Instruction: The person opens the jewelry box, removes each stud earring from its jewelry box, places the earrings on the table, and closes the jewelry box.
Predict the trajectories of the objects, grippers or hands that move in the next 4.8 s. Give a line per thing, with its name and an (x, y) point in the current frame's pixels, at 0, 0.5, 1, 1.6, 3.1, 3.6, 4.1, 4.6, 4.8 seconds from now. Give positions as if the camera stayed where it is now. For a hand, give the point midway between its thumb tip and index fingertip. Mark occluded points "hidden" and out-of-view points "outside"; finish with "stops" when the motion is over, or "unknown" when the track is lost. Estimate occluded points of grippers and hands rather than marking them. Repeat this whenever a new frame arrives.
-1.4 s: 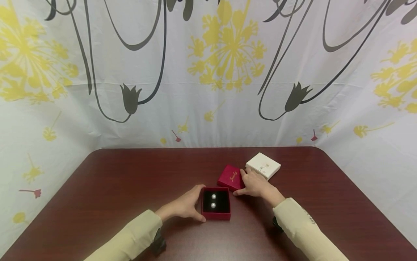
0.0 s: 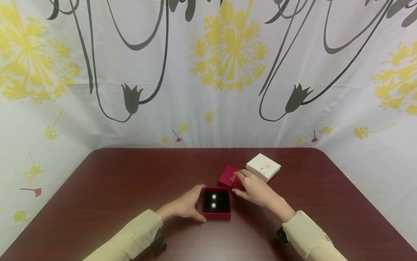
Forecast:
right hand: (237, 182) (229, 188) (224, 197) (224, 202) (224, 204) (221, 205) (218, 207) stops

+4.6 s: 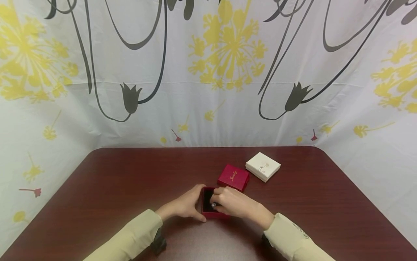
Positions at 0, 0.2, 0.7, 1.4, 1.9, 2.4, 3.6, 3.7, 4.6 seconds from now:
pearl stud earring: (214, 204) (214, 204) (215, 202) (221, 197) (229, 193) (240, 191) (257, 197) stops
right hand: (216, 207) (216, 207) (218, 205) (223, 200) (233, 194) (244, 193) (261, 198) stops

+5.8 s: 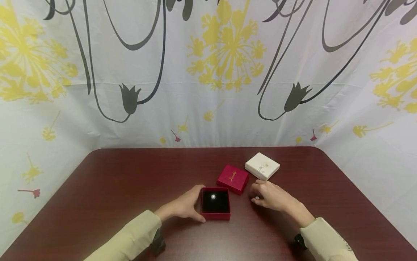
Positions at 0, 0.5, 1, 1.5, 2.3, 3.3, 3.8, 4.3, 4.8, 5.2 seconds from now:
right hand: (258, 198) (245, 191) (236, 189) (228, 192) (222, 196) (218, 198) stops

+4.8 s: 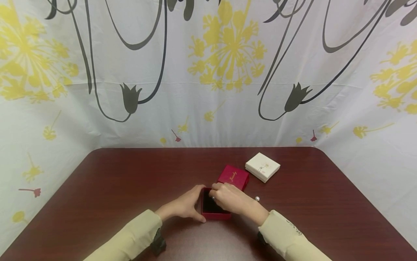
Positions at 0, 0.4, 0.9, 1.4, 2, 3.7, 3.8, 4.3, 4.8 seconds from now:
pearl stud earring: (214, 197) (214, 197) (217, 196) (223, 190) (232, 187) (253, 188) (254, 189) (256, 191) (256, 192)
right hand: (217, 199) (219, 199) (220, 198) (224, 193) (236, 190) (257, 190) (258, 190) (259, 192) (261, 194)

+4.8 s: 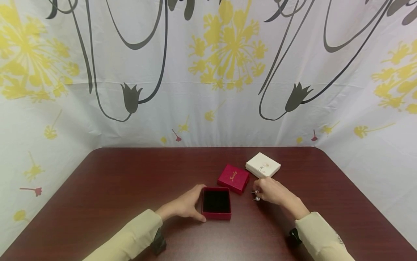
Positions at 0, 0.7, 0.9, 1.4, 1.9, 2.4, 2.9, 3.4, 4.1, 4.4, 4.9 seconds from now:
right hand: (261, 193) (262, 194) (262, 194) (261, 194) (260, 191) (252, 185) (244, 183) (239, 181) (239, 181) (239, 180) (241, 176)

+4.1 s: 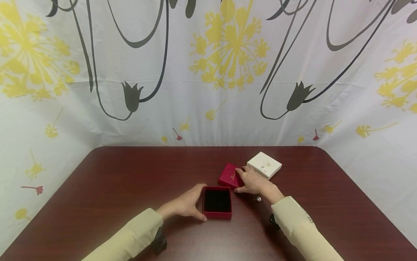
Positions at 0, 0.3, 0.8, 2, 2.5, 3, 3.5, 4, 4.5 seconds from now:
red jewelry box lid with gold lettering: (235, 177) (235, 177) (236, 173) (228, 182) (220, 193) (218, 198) stops
right hand: (240, 180) (240, 180) (242, 176) (234, 185) (227, 195) (225, 199) (225, 201) stops

